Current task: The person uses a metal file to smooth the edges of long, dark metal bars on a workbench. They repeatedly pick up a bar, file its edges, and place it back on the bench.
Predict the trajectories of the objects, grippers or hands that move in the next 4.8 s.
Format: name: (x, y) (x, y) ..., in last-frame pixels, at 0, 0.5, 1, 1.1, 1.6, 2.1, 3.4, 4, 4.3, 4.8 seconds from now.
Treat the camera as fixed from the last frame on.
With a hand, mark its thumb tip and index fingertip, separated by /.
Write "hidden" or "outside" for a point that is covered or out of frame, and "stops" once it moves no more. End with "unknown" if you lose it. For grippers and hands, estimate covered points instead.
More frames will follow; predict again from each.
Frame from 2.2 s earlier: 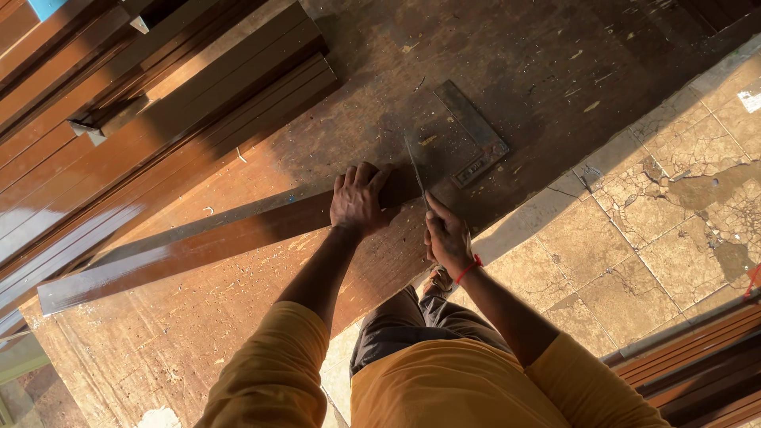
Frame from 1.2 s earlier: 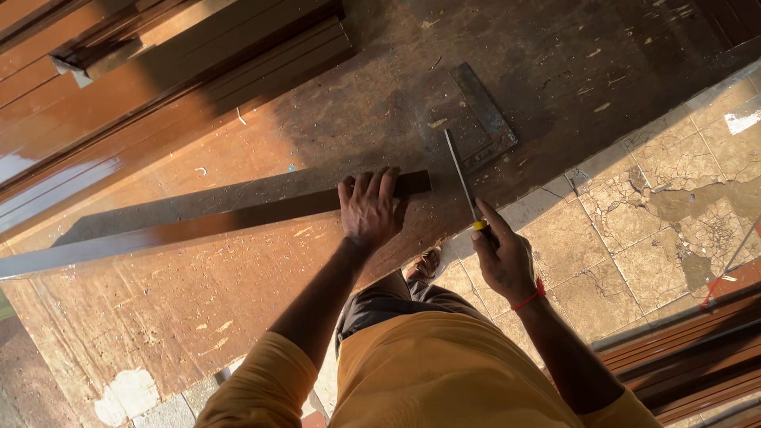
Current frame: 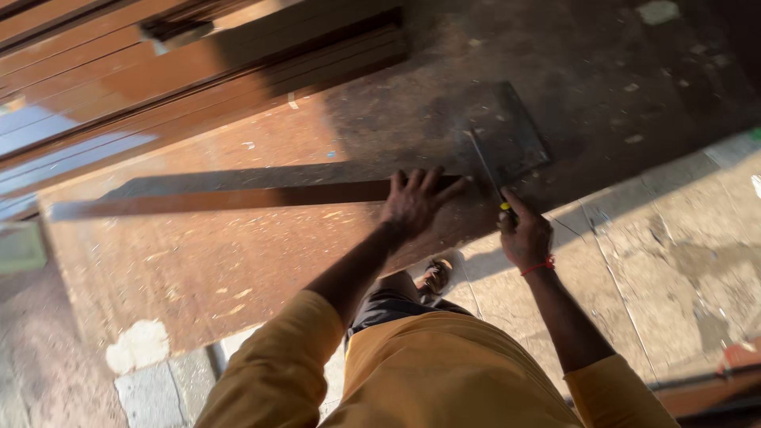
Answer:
long dark brown metal bar: (256, 197) (295, 202) (97, 175) (31, 166) (129, 235) (108, 246) (170, 234) (165, 238) stops
metal file with yellow and black handle: (492, 182) (479, 165) (446, 175) (446, 175) (446, 175) (469, 174) (366, 193) (363, 206) (386, 161) (371, 208)
left hand: (434, 207)/(467, 179) (306, 216)/(297, 184) unknown
right hand: (504, 211)/(508, 187) (495, 203)/(501, 192) (362, 201)/(375, 167) (353, 191)/(367, 165) (307, 185)/(312, 180) (439, 215)/(451, 190) (372, 227)/(340, 213) (380, 232)/(345, 216) (409, 205)/(379, 181) (397, 233)/(365, 221)

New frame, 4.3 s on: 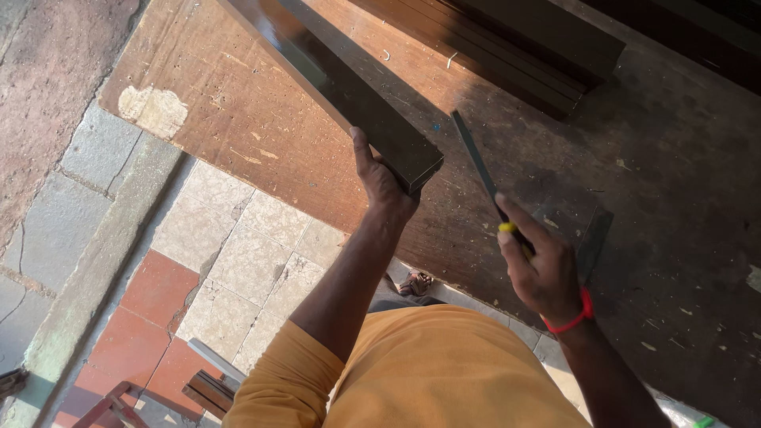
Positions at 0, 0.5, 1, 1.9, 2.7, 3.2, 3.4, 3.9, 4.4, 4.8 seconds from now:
metal file with yellow and black handle: (491, 188) (444, 205) (439, 186) (441, 184) (484, 212) (462, 202) (449, 158) (488, 253) (432, 203) (441, 219)
right hand: (501, 236)/(500, 200) (468, 243)/(456, 213) (457, 228)/(447, 202) (463, 226)/(450, 201) (505, 273)/(502, 238) (471, 232)/(459, 197) (467, 215)/(461, 179) (515, 294)/(505, 263) (457, 240)/(444, 213) (469, 256)/(456, 225)

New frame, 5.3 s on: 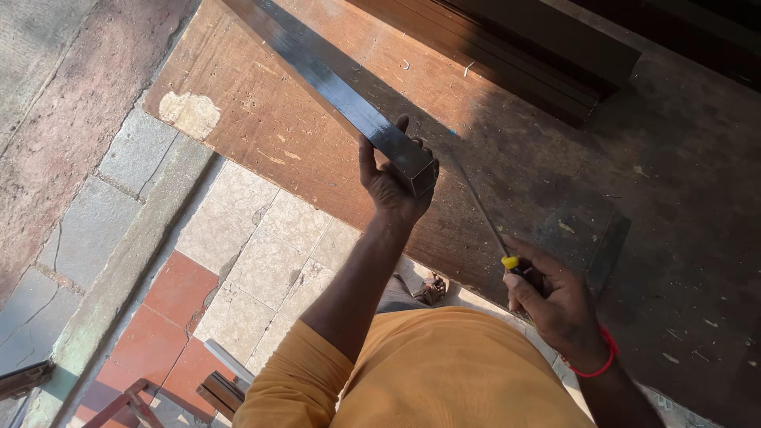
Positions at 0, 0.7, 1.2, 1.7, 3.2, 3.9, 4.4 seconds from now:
long dark brown metal bar: (309, 74) (379, 97) (421, 107) (426, 105) (417, 93) (432, 111) (434, 100)
metal file with yellow and black handle: (492, 226) (571, 196) (629, 207) (605, 239) (589, 199) (596, 209) (661, 224)
left hand: (359, 140)/(406, 123) (514, 170)/(508, 159) (577, 171)/(559, 162) (577, 169)/(565, 160) (546, 139)/(549, 147) (540, 161)/(551, 166) (535, 170)/(536, 171)
right hand: (512, 282)/(508, 244) (542, 242)/(568, 209) (582, 252)/(615, 223) (580, 260)/(618, 227) (555, 238)/(587, 206) (581, 229)/(578, 206) (583, 244)/(601, 228)

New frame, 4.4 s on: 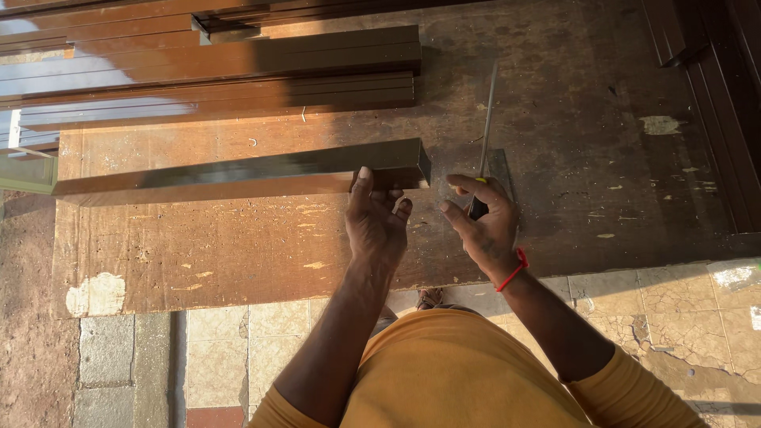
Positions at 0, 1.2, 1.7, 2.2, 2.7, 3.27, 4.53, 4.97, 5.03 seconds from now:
long dark brown metal bar: (250, 176) (254, 173) (249, 175) (245, 182) (246, 180) (194, 190) (13, 165) outside outside
metal file with yellow and black handle: (485, 152) (446, 204) (488, 208) (484, 200) (509, 179) (430, 248) hidden hidden hidden
left hand: (366, 175)/(377, 171) (394, 187)/(386, 182) (390, 189)/(384, 181) (390, 191)/(382, 184) (386, 197)/(380, 186) (303, 198)/(320, 190) (176, 211)/(105, 215) outside (42, 60)/outside
right hand: (445, 204)/(451, 182) (463, 239)/(459, 202) (498, 242)/(484, 203) (496, 234)/(488, 200) (516, 221)/(515, 184) (465, 282)/(448, 253) unknown

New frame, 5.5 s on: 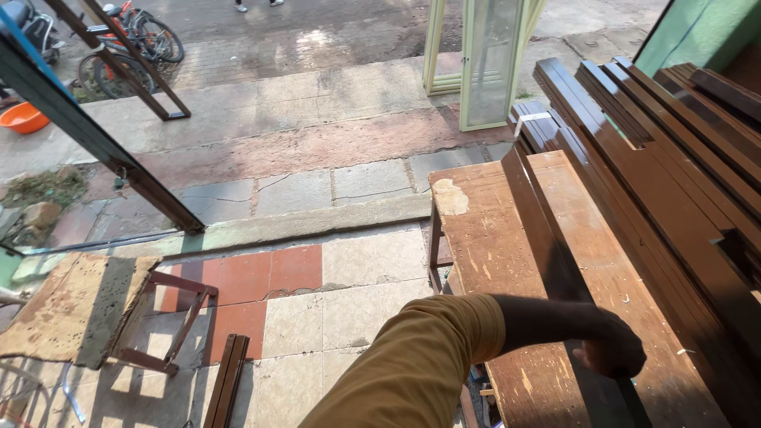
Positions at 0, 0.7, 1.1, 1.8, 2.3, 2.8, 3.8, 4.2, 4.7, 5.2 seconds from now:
long dark brown metal bar: (568, 291) (585, 267) (563, 266) (566, 266) (570, 263) (574, 269) (562, 269) (560, 267) (565, 267) (574, 266)
left hand: (559, 350)/(584, 359) (600, 340)/(624, 353) (578, 318)/(605, 345) (588, 335)/(597, 359) (579, 315)/(603, 342) (582, 327)/(605, 353) (574, 322)/(586, 350) (572, 322)/(583, 349) (567, 314)/(598, 348) (572, 309)/(607, 342)
right hand: (656, 398)/(674, 389) outside outside outside outside outside outside outside outside outside

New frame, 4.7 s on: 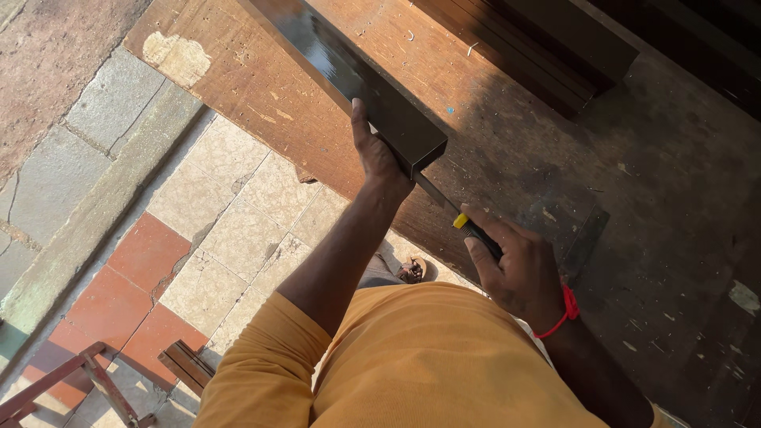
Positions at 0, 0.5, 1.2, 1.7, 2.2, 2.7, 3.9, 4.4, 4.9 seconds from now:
long dark brown metal bar: (321, 57) (324, 50) (315, 55) (322, 56) (327, 59) (328, 56) (340, 56) (403, 68) (401, 69)
metal file with yellow and black handle: (438, 196) (469, 218) (445, 193) (478, 217) (474, 217) (507, 190) (494, 151) (592, 192) (555, 238)
left hand: (355, 103)/(408, 104) (354, 96)/(406, 94) (363, 106)/(401, 109) (377, 106)/(404, 112) (377, 115)/(415, 124) (414, 119)/(421, 137) (413, 125)/(437, 138) (560, 163)/(543, 159) (564, 174)/(549, 163)
right hand: (472, 238)/(470, 206) (506, 267)/(487, 233) (480, 243)/(466, 206) (506, 265)/(503, 235) (496, 254)/(491, 224) (514, 247)/(518, 217) (499, 208)/(507, 173) (536, 239)/(584, 202) (520, 273)/(557, 248)

